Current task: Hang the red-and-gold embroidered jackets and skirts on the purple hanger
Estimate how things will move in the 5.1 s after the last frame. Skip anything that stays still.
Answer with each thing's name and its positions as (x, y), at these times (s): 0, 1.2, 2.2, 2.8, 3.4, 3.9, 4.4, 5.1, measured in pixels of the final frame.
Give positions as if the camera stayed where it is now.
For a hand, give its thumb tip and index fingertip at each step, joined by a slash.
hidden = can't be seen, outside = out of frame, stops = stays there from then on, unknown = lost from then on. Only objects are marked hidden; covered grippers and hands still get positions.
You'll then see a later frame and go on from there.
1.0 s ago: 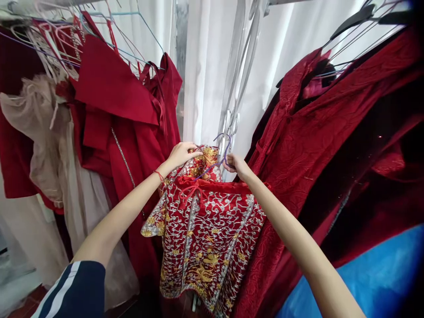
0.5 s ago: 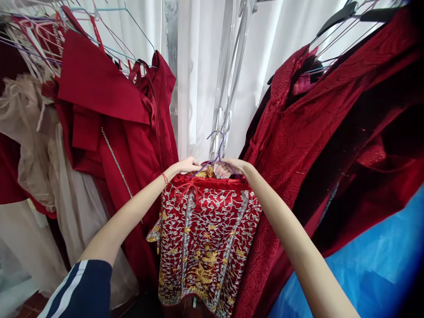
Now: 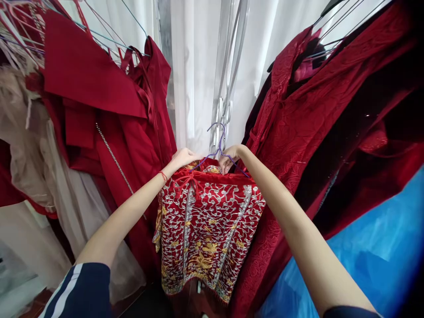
red-and-gold embroidered jacket: (205, 166) (196, 160) (212, 161) (216, 161) (217, 163) (214, 167) (217, 170) (215, 191)
left hand: (202, 156)/(195, 162) (173, 139)/(171, 138) (185, 166)/(175, 166) (178, 141)/(177, 139) (168, 155)/(169, 151) (166, 159)/(162, 161) (170, 177)/(163, 179) (169, 204)/(164, 199)
right hand: (213, 166)/(219, 169) (232, 146)/(229, 150) (262, 134)/(258, 133) (266, 153)/(262, 157) (267, 162)/(273, 163) (288, 178)/(284, 177) (283, 188)/(290, 199) (231, 223)/(231, 218)

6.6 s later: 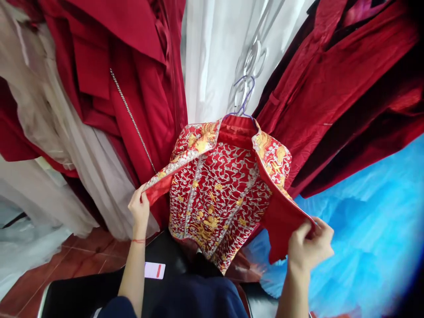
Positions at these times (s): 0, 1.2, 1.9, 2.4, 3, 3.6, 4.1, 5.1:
left hand: (142, 193)/(145, 185) (198, 200)/(200, 196) (198, 171)/(191, 172) (188, 167)/(193, 176) (187, 168)/(186, 168) (172, 167)/(168, 170) (193, 165)/(189, 162) (219, 166)/(223, 164)
right hand: (310, 223)/(312, 219) (226, 205)/(225, 198) (228, 182)/(225, 186) (222, 185)/(218, 185) (241, 183)/(237, 182) (224, 188)/(220, 191) (218, 184)/(217, 186) (229, 166)/(227, 169)

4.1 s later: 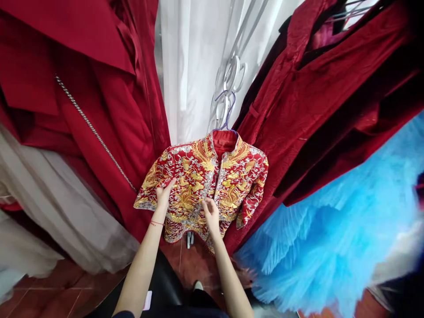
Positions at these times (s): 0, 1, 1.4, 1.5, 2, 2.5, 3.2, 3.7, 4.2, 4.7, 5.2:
red-and-gold embroidered jacket: (209, 181) (209, 178) (214, 177) (213, 177) (206, 178) (207, 177) (212, 173) stops
left hand: (176, 181)/(171, 178) (201, 200)/(206, 195) unknown
right hand: (203, 202)/(203, 202) (213, 182)/(212, 185) (218, 183)/(216, 185) (218, 184)/(215, 186) (213, 215)/(215, 218) (205, 223)/(203, 225) (208, 240)/(208, 236) (210, 237)/(210, 236) stops

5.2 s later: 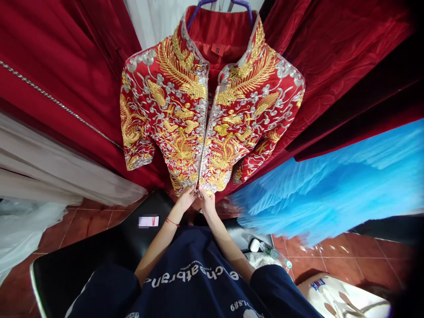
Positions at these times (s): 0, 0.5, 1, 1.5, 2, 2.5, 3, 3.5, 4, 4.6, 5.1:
red-and-gold embroidered jacket: (209, 117) (209, 117) (206, 119) (208, 119) (209, 123) (210, 122) (209, 121) (208, 123) (208, 123) (205, 127) (204, 128)
right hand: (200, 187)/(201, 189) (201, 188)/(202, 188) (197, 187)/(200, 190) (198, 184)/(201, 190) (198, 186)/(198, 196) (201, 187)/(199, 191) (199, 188)/(199, 193) (198, 186)/(198, 191) (200, 172)/(197, 176) (211, 136)/(206, 140) (206, 137)/(204, 151)

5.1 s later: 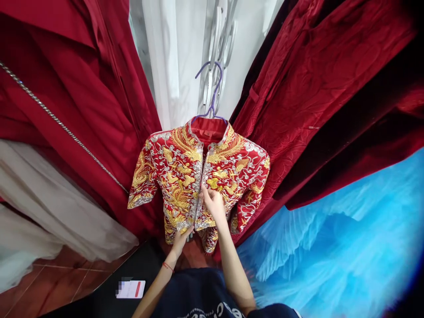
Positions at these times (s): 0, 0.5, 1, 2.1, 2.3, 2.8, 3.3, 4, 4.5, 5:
left hand: (193, 227)/(192, 231) (193, 231)/(192, 237) (192, 230)/(191, 236) (164, 190)/(165, 187) (151, 146)/(140, 135) (150, 147)/(149, 151) (168, 130)/(162, 139) (197, 127)/(189, 129) (191, 118)/(181, 136) (152, 147)/(149, 142)
right hand: (202, 185)/(200, 198) (201, 179)/(197, 195) (199, 184)/(194, 192) (266, 161)/(272, 163) (259, 168)/(264, 167) (271, 172)/(269, 179) (245, 139)/(247, 147) (212, 130)/(221, 131) (218, 123)/(224, 137) (257, 155)/(257, 158)

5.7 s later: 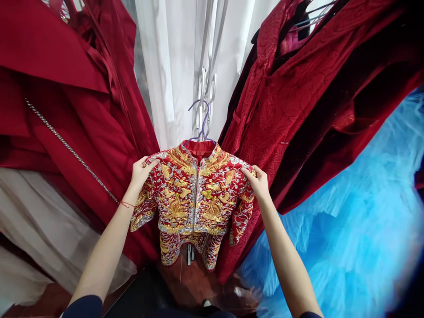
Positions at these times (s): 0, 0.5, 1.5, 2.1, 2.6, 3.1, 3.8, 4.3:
left hand: (158, 160)/(156, 159) (153, 176)/(150, 171) unknown
right hand: (242, 168)/(245, 171) (245, 190)/(245, 190) (269, 232)/(274, 237) (235, 262)/(239, 275) (215, 217)/(222, 209) (219, 222)/(221, 215) (207, 220)/(204, 218) (224, 219)/(230, 211)

